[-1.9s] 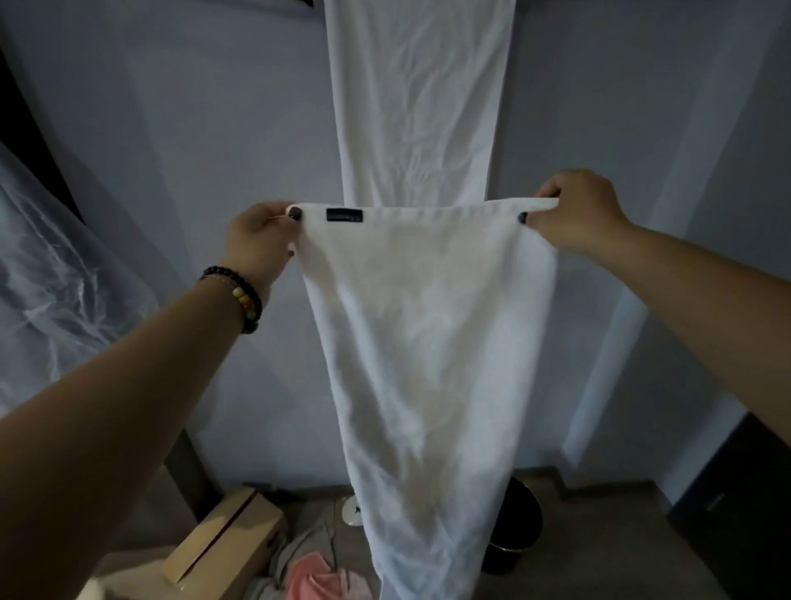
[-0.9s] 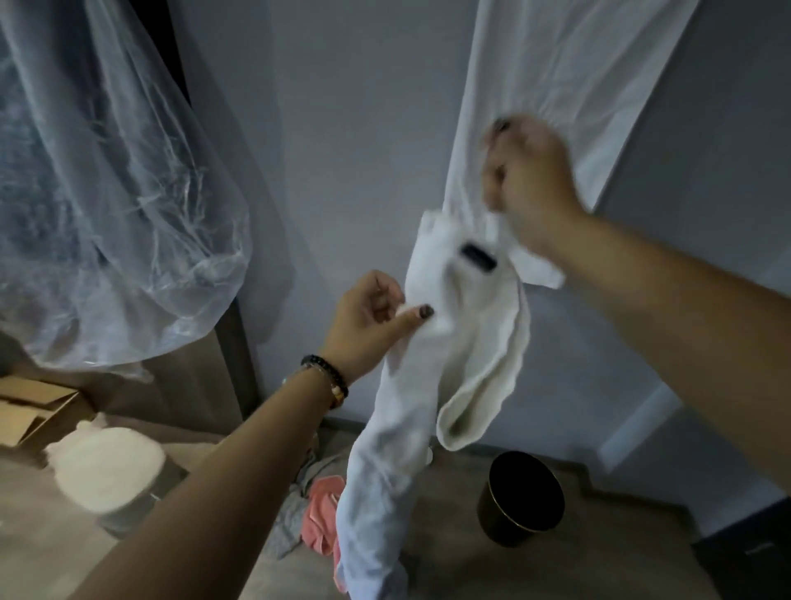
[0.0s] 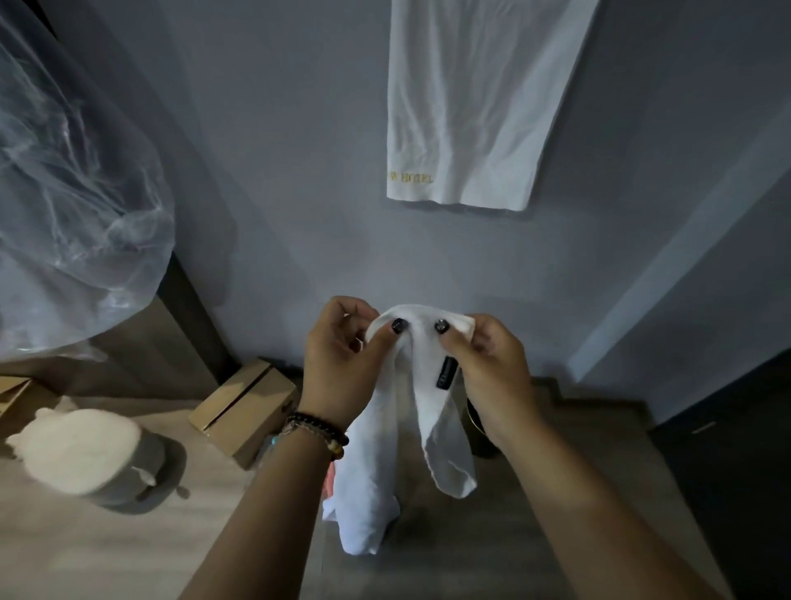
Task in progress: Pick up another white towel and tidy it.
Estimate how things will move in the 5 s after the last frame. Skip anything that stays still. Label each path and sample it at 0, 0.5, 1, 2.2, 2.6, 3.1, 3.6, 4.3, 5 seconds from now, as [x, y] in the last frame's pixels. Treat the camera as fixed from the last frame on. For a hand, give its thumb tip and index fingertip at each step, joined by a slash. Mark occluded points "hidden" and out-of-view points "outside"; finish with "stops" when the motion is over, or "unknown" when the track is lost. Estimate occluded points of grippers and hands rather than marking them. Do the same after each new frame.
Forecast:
white towel: [383, 414] [441, 408] [537, 408] [480, 333] [440, 457] [431, 376] [480, 444] [472, 500] [495, 422]
left hand: [394, 323]/[374, 320] [447, 388]/[439, 398] [431, 401]/[416, 410] [418, 387]/[402, 406] [456, 334]/[422, 357] [394, 425]/[373, 425] [473, 354]/[423, 360] [469, 425]/[439, 394] [409, 434]/[399, 417]
right hand: [440, 327]/[445, 332] [469, 291]/[467, 279] [609, 268]/[618, 236] [559, 231]/[566, 202] [443, 382]/[435, 354] [477, 266]/[503, 258] [472, 374]/[442, 303] [451, 405]/[429, 376] [577, 290]/[578, 291]

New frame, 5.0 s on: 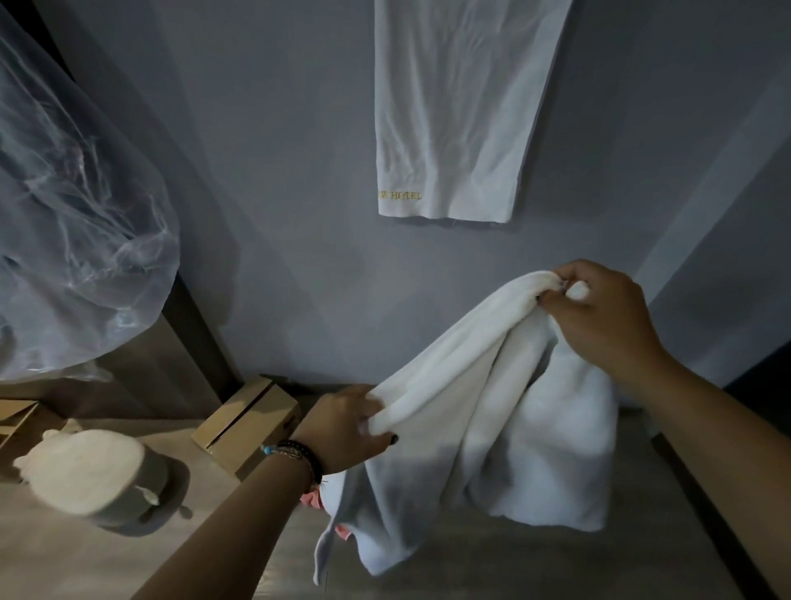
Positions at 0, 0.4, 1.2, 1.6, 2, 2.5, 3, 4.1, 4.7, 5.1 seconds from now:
white towel: [476, 414] [503, 399] [409, 456] [455, 430] [470, 440] [473, 446] [460, 460] [426, 465] [453, 486] [451, 476]
left hand: [398, 431]/[389, 416] [378, 415]/[368, 413] [382, 377]/[386, 365] [381, 397]/[364, 392] [412, 428]/[403, 404] [368, 383]/[363, 377] [401, 397]/[411, 390] [426, 399]/[428, 393] [399, 371]/[401, 373] [442, 342]/[424, 323]
right hand: [544, 288]/[545, 289] [571, 291]/[576, 294] [421, 352]/[428, 355] [440, 342]/[445, 348] [495, 332]/[510, 343] [473, 360]/[480, 362] [471, 399]/[463, 391] [446, 370]/[455, 376] [436, 374]/[454, 397] [444, 373]/[453, 371]

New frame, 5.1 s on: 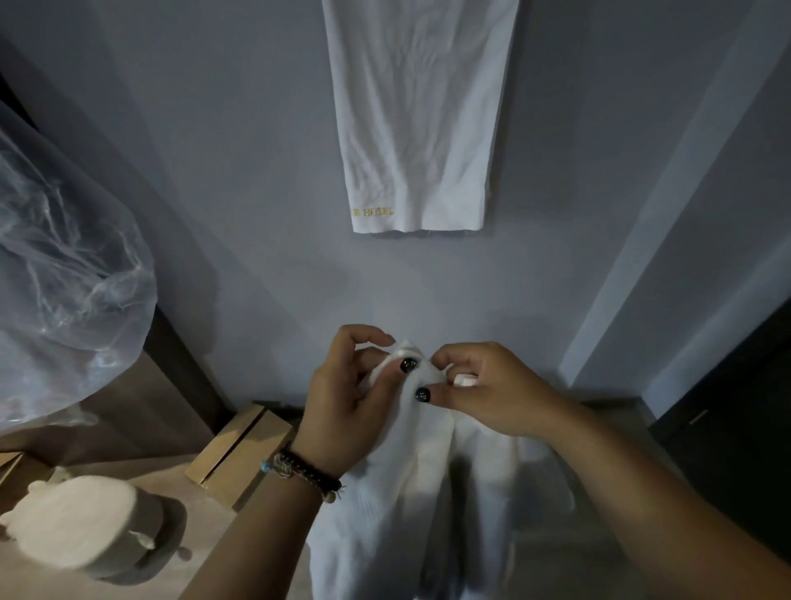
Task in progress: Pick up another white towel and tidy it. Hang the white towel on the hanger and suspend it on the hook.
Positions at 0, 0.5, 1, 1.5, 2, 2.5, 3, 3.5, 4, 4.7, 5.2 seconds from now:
white towel: [426, 495] [442, 401] [397, 296] [335, 133] [281, 85] [199, 107] [180, 83] [47, 5] outside outside [116, 179]
black wooden hanger: hidden hidden outside outside outside outside outside outside outside outside [88, 18]
left hand: [407, 361]/[389, 343] [338, 331]/[315, 338] [338, 204]/[302, 145] outside outside outside outside outside outside outside [37, 85]/[82, 105]
right hand: [415, 390]/[424, 387] [477, 277]/[489, 291] [507, 108]/[524, 135] outside outside outside outside outside outside outside [193, 152]/[176, 143]

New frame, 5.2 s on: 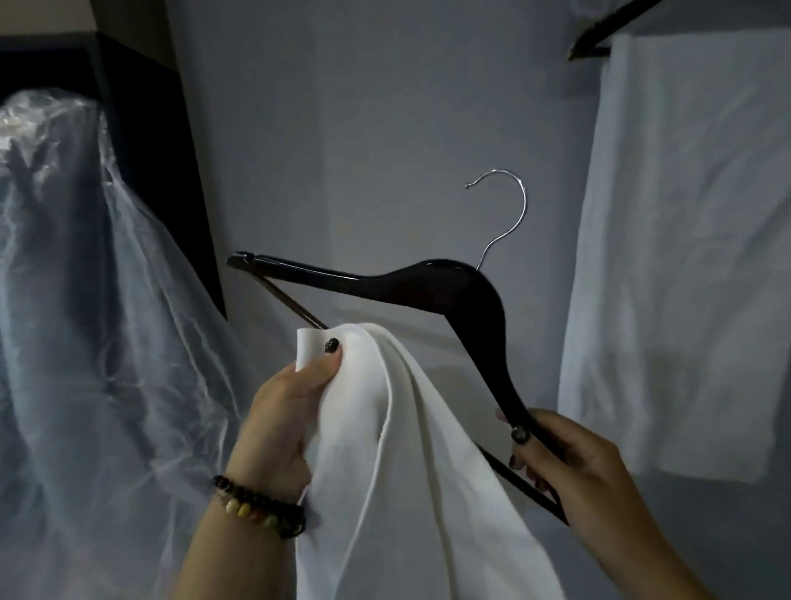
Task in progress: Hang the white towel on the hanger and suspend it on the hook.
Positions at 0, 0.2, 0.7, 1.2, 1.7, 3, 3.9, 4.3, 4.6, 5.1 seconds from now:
white towel: [402, 476] [458, 529] outside outside outside outside outside outside outside outside
black wooden hanger: [457, 294] [528, 355] outside [559, 587] outside outside outside [520, 493] [562, 465] [538, 386]
left hand: [345, 356]/[358, 361] [395, 386]/[401, 392] [533, 474]/[529, 493] [497, 458]/[493, 486] [455, 483]/[435, 499] outside outside [462, 597]/outside [485, 577]/outside [476, 479]/[477, 519]
right hand: [510, 437]/[496, 429] [579, 494]/[562, 485] [699, 580]/outside [576, 554]/[580, 559] [577, 567]/[527, 583] outside outside outside outside [510, 579]/[523, 555]

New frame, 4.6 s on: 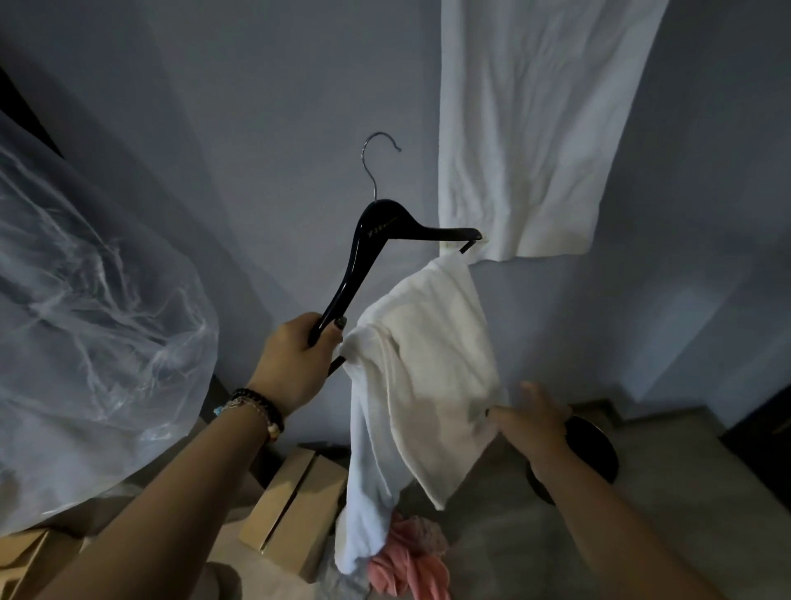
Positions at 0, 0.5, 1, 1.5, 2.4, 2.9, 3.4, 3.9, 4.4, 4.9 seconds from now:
white towel: [414, 390] [380, 336] [380, 385] [418, 350] [387, 357] [322, 424] [353, 400] [403, 363] [366, 369] [381, 363]
black wooden hanger: [383, 223] [350, 149] [348, 225] [397, 199] [390, 129] [301, 217] [281, 259] [341, 178] [335, 151] [331, 126]
left hand: [335, 320]/[330, 344] [314, 246]/[318, 277] [324, 285]/[334, 307] [377, 255]/[383, 283] [310, 236]/[305, 272] [262, 310]/[257, 340] [269, 292]/[259, 324] [315, 216]/[296, 250] [275, 192]/[269, 199] [243, 282]/[243, 277]
right hand: [490, 410]/[507, 390] [357, 320]/[365, 302] [379, 322]/[365, 308] [426, 402]/[407, 390] [483, 258]/[501, 254] [380, 271]/[373, 282] [391, 262]/[412, 287] [504, 328]/[522, 336] [340, 166]/[362, 173] [332, 135]/[366, 154]

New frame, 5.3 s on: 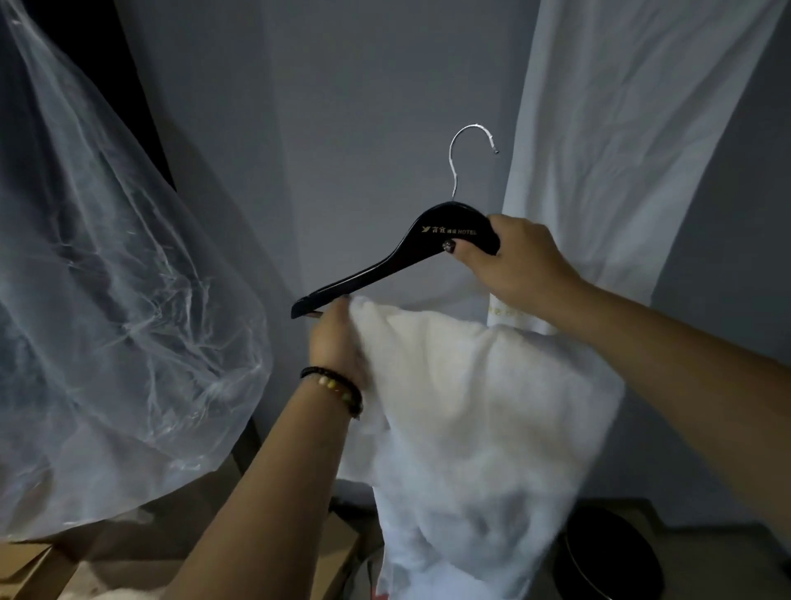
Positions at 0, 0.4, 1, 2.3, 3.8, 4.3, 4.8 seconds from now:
white towel: [470, 433] [490, 452] [479, 458] [370, 382] [419, 235] [319, 14] outside
black wooden hanger: [449, 229] [459, 254] [480, 264] [385, 176] [408, 10] outside outside
left hand: [355, 301]/[361, 311] [381, 343]/[369, 380] [367, 353]/[377, 369] [350, 419]/[377, 443] [353, 68]/[332, 84] outside outside
right hand: [452, 238]/[482, 252] [462, 262]/[496, 273] [486, 271]/[522, 286] [389, 184]/[395, 214] [415, 21]/[434, 53] outside outside

